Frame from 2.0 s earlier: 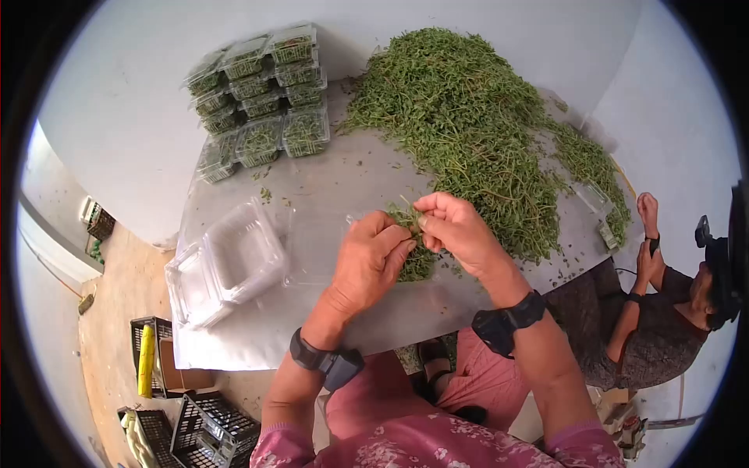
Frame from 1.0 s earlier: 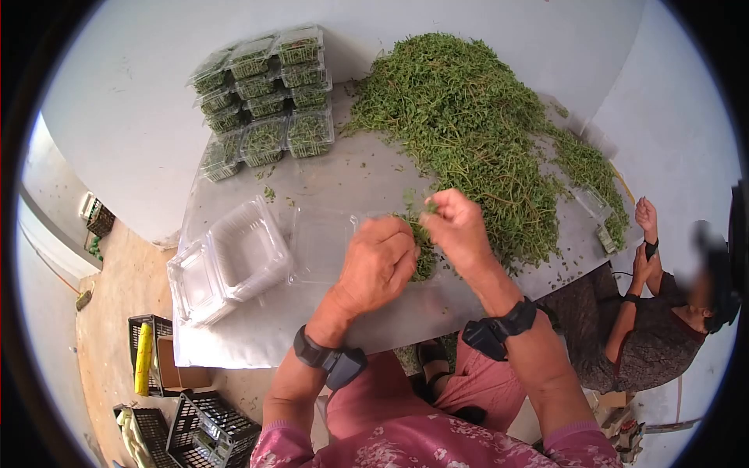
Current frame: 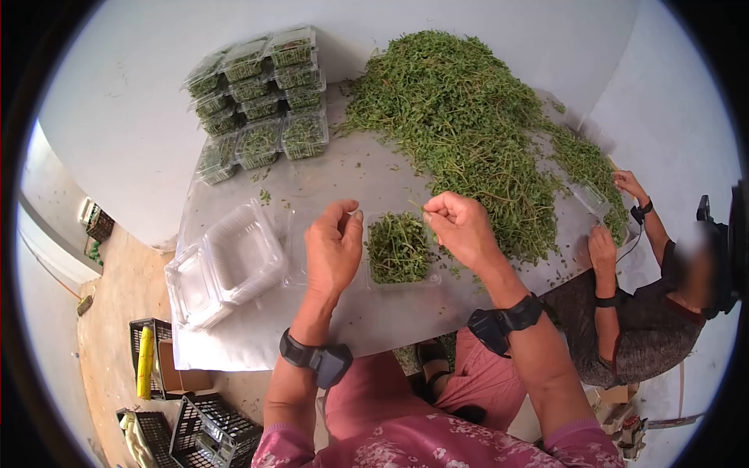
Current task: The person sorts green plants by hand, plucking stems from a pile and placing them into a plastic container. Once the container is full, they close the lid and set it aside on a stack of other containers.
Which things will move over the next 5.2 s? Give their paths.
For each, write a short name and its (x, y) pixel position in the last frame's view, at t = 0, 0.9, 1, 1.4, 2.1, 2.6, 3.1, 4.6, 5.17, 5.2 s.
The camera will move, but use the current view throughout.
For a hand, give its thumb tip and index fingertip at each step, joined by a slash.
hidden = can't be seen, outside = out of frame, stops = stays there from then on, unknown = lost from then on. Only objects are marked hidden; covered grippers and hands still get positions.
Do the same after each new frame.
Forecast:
small sprig of greens: (423, 216) (408, 217) (404, 224) (400, 231) hidden hidden hidden hidden hidden hidden
left hand: (357, 217)/(355, 208) (380, 230)/(386, 219) (391, 237)/(397, 227) (392, 253)/(396, 248) (365, 224)/(369, 215) (373, 263)/(374, 248) (376, 264)/(384, 253) (372, 239)/(373, 236) (369, 258)/(371, 251) (371, 261)/(373, 255)
right hand: (424, 217)/(426, 213) (420, 219)/(420, 212) (413, 226)/(413, 221) (417, 234)/(414, 239) (429, 238)/(426, 234) (418, 239)/(416, 224) (413, 253)/(411, 245) (410, 251)/(409, 243) (414, 250)/(413, 237) (414, 251)/(413, 238)

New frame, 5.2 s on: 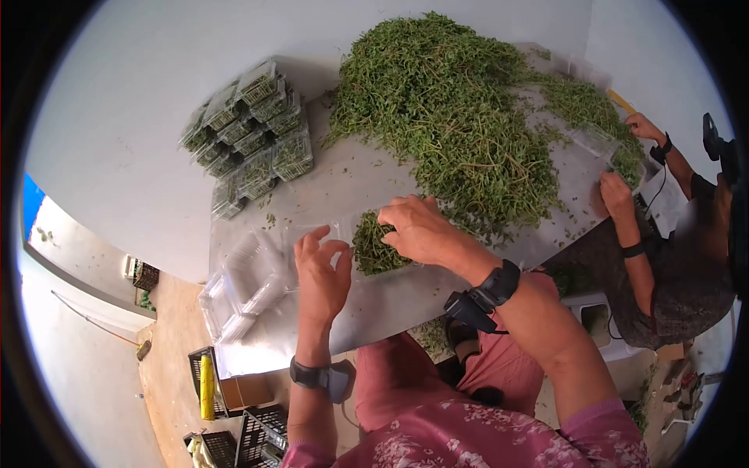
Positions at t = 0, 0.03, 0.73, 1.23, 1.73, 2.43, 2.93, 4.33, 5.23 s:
left hand: (347, 254)/(346, 248) (350, 257)/(349, 251) (389, 260)/(379, 229) (415, 279)/(405, 247) (406, 279)/(402, 247) (365, 237)/(348, 221) (301, 244)/(297, 231) (389, 258)/(375, 238) (327, 291)/(328, 283)
right hand: (388, 239)/(387, 227) (389, 240)/(387, 227) (417, 181)/(415, 179) (440, 170)/(440, 167) (472, 196)/(473, 189) (470, 186)/(475, 181) (411, 181)/(418, 183) (393, 230)/(384, 220) (419, 204)/(418, 194)

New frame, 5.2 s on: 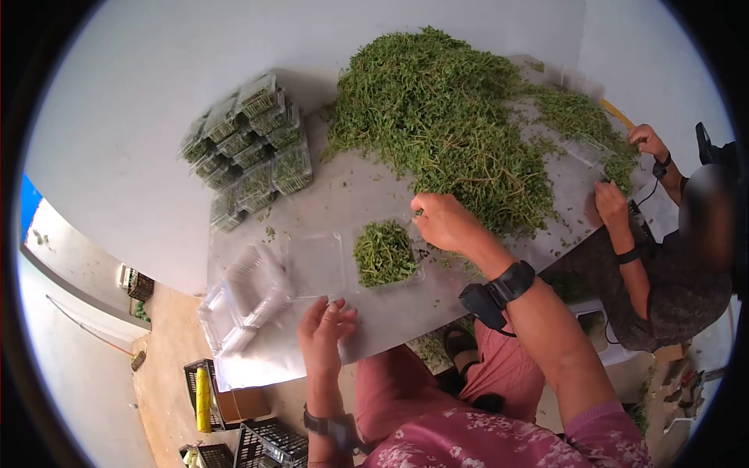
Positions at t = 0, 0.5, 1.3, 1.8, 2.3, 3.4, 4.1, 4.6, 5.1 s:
clear clamshell container filled with greens: (385, 253) (386, 252) (391, 257) (397, 272) (406, 286) (395, 274) (397, 276) (406, 279) (405, 278)
left hand: (330, 304)/(330, 296) (324, 290)/(317, 279) (394, 309)/(388, 288) (349, 243)/(351, 242) (373, 245)/(376, 262) (353, 245)/(353, 260) (353, 249)/(355, 259) (360, 259)/(361, 263) (359, 259)/(361, 260)
right hand: (420, 218)/(418, 208) (417, 225)/(413, 217) (396, 238)/(407, 241) (403, 248)/(403, 244) (406, 264)/(404, 255) (418, 234)/(421, 238) (417, 236)/(421, 240) (424, 237)/(431, 242) (421, 236)/(422, 241)

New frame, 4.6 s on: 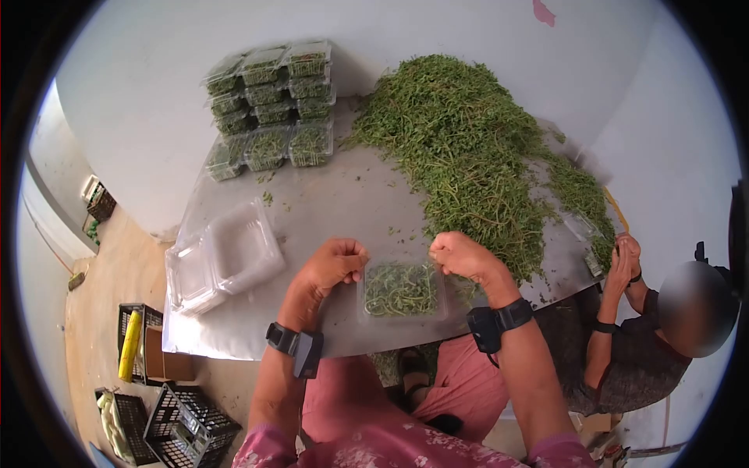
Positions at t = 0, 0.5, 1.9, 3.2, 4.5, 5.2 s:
clear clamshell container filled with greens: (401, 290) (401, 289) (457, 213) (215, 142) stops
left hand: (367, 258)/(366, 262) (365, 257)/(365, 259) (370, 247)/(368, 255) (383, 271)/(389, 268) (383, 276)/(383, 266) (371, 272)/(379, 264)
right hand: (431, 256)/(435, 263) (430, 255)/(428, 259) (525, 188)/(525, 194) (235, 142)/(234, 145) (189, 309)/(189, 300) (189, 311)/(188, 309)

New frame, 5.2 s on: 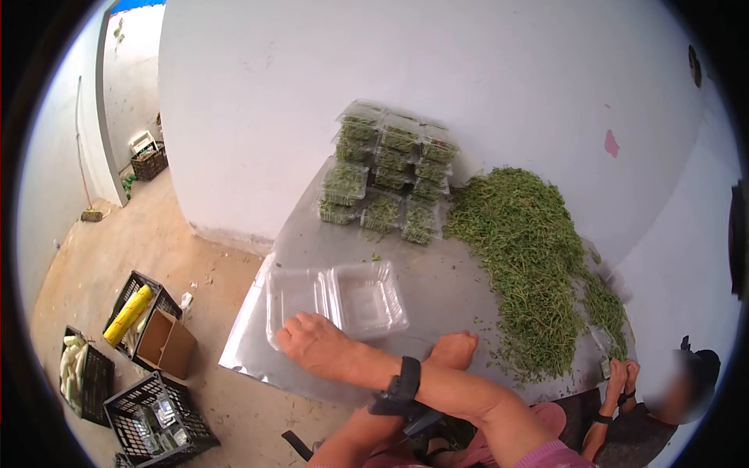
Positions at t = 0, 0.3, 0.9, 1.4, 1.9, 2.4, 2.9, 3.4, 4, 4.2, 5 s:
empty clear clamshell container: (334, 302) (334, 302) (332, 308) (332, 315) (334, 318) (335, 317) (337, 316) (338, 315) (338, 316) (334, 317) (342, 315)
stack of nested empty clear containers: (334, 304) (334, 304) (332, 312) (333, 318) (335, 321) (338, 324) (339, 325) (338, 324) (339, 324) (338, 324) (347, 322)
left hand: (463, 349)/(469, 344) (466, 349)/(468, 343) (441, 425)/(446, 407) (315, 409)/(316, 404) (312, 393)/(307, 376) (310, 382)/(302, 366) (300, 370)/(292, 360) (305, 370)/(305, 372) (302, 370)/(306, 371) (302, 370)/(305, 371) (312, 378)/(314, 379)
right hand: (296, 343)/(297, 342) (275, 346)/(283, 338) (299, 375)/(306, 361) (306, 380)/(317, 373) (310, 370)/(317, 368) (313, 366)/(314, 360) (307, 374)/(317, 360) (301, 362)/(312, 360) (300, 359)/(312, 360) (298, 371)/(310, 365) (304, 363)/(303, 337)

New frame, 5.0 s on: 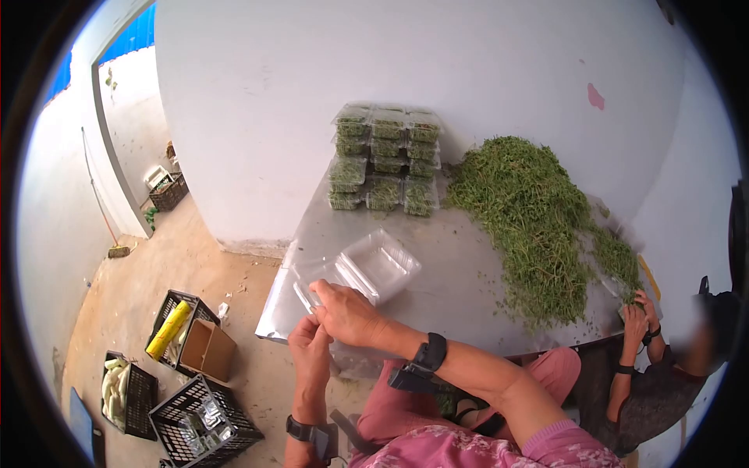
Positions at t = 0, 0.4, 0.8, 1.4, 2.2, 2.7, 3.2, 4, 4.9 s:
empty clear clamshell container: (351, 271) (362, 261) (371, 259) (372, 270) (394, 246) (505, 217) (510, 233) (467, 277) (454, 283)
stack of nested empty clear containers: (356, 277) (351, 282) (360, 276) (368, 278) (369, 275) (372, 271) (360, 264) (388, 270) (388, 270)
left hand: (327, 319)/(330, 321) (322, 325)/(313, 318) (359, 322)/(357, 308) (366, 313)/(362, 298) (365, 319)/(362, 298) (358, 313)/(357, 293) (342, 306)/(340, 283) (459, 311)/(446, 295) (451, 308)/(425, 285)
right hand: (319, 305)/(318, 286) (362, 257)/(356, 244) (356, 268)/(356, 248) (334, 308)/(334, 281) (389, 257)/(389, 260) (516, 234)/(503, 238) (518, 245)/(510, 250) (443, 293)/(446, 291) (492, 291)/(494, 284)

